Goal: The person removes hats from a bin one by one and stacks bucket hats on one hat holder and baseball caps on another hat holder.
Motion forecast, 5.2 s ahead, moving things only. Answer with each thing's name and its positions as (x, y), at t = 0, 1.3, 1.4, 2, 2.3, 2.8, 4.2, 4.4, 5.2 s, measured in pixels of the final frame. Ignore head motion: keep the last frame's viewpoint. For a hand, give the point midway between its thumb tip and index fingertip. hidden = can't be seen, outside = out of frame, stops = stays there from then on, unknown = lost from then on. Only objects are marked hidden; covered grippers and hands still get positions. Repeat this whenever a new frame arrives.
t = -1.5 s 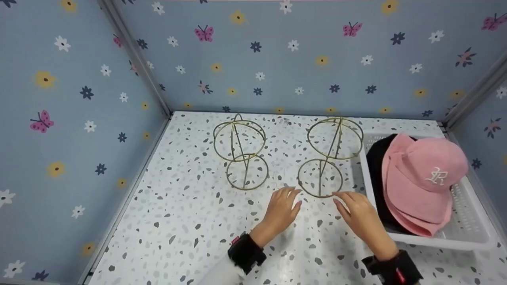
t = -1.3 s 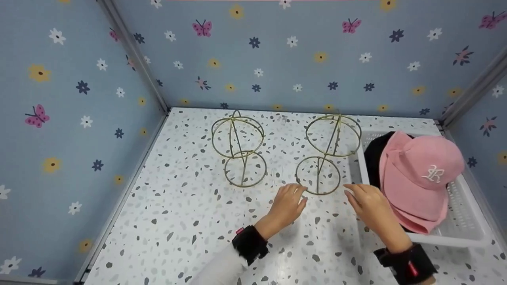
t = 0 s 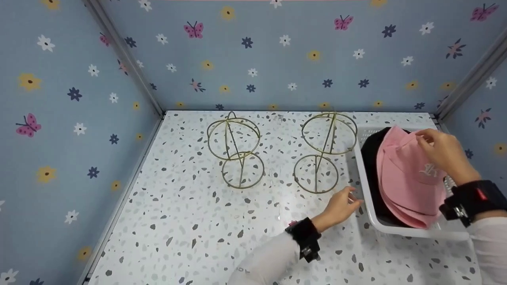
pink baseball cap with white R logo: (417, 170) (417, 167) (417, 167) (415, 169) (417, 168) (421, 165) (402, 151) (388, 155) (348, 159)
left hand: (355, 192) (367, 200) (367, 200) (366, 200) (367, 201) (366, 201) (336, 176) (330, 171) (313, 178)
right hand: (411, 133) (429, 133) unknown

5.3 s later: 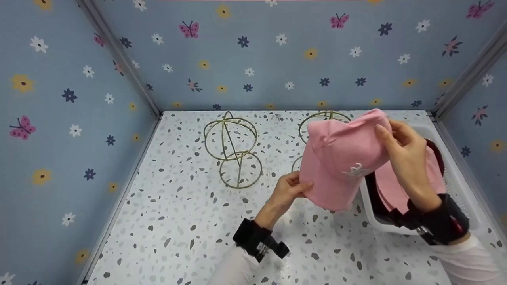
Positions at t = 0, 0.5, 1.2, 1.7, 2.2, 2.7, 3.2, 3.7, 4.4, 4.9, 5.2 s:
pink baseball cap with white R logo: (342, 157) (329, 146) (311, 123) (312, 124) (312, 125) (316, 125) (320, 127) (328, 123) (335, 106) (332, 113) (330, 119)
left hand: (307, 177) (295, 168) (281, 157) (283, 155) (286, 155) (271, 136) (271, 111) (282, 97) (287, 87) (287, 99) (287, 105)
right hand: (373, 120) (372, 118) (349, 146) (333, 155) (335, 155) (338, 156) (344, 158) (351, 154) (361, 138) (357, 142) (354, 147)

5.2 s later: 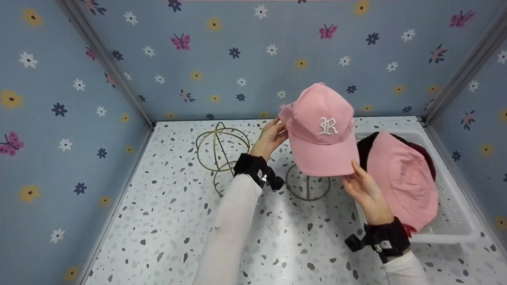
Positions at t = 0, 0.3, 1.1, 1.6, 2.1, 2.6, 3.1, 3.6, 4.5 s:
pink baseball cap with white R logo: (321, 128) (320, 134) (319, 144) (319, 149) (318, 153) (317, 155) stops
left hand: (279, 115) (279, 122) (283, 136) (285, 144) (286, 144) (283, 148) (285, 147) (284, 146) (281, 146)
right hand: (345, 156) (344, 161) (343, 172) (343, 175) (342, 180) (337, 183) (336, 184) (335, 185) (326, 190)

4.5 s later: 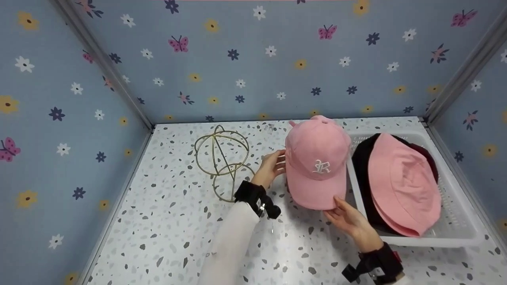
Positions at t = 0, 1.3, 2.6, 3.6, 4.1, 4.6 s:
pink baseball cap with white R logo: (318, 160) (307, 158) stops
left hand: (281, 148) (285, 164) (342, 199) (362, 212) stops
right hand: (327, 193) (344, 184) (396, 147) unknown

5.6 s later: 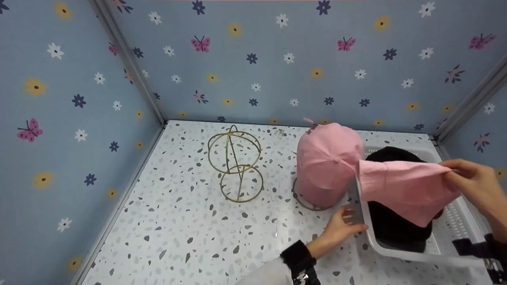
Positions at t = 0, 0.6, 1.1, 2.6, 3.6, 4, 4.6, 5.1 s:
pink bucket hat: (409, 187) (386, 196) (354, 191) (286, 164) (282, 163) (281, 162) (276, 142) (268, 116)
left hand: (353, 211) (338, 198) (318, 197) (277, 177) (276, 172) (270, 171) (254, 150) (242, 130)
right hand: (434, 166) (414, 168) (382, 165) (296, 181) (284, 177) (290, 171) (293, 146) (296, 121)

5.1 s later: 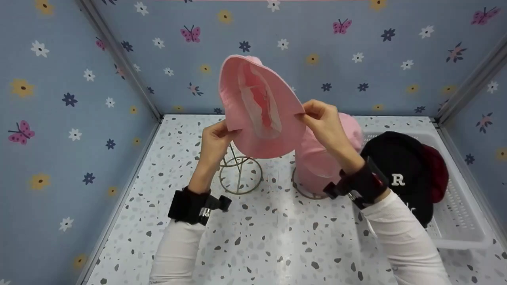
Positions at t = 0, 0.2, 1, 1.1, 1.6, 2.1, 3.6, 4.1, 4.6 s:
pink bucket hat: (261, 107) (252, 94) (238, 88) (236, 91) (231, 127) (230, 136) (233, 152) (235, 157) (234, 158)
left hand: (235, 122) (229, 115) (199, 111) (196, 114) (188, 130) (188, 134) (193, 153) (197, 161) (197, 163)
right hand: (291, 110) (291, 101) (276, 96) (273, 99) (264, 119) (261, 125) (265, 148) (266, 153) (265, 155)

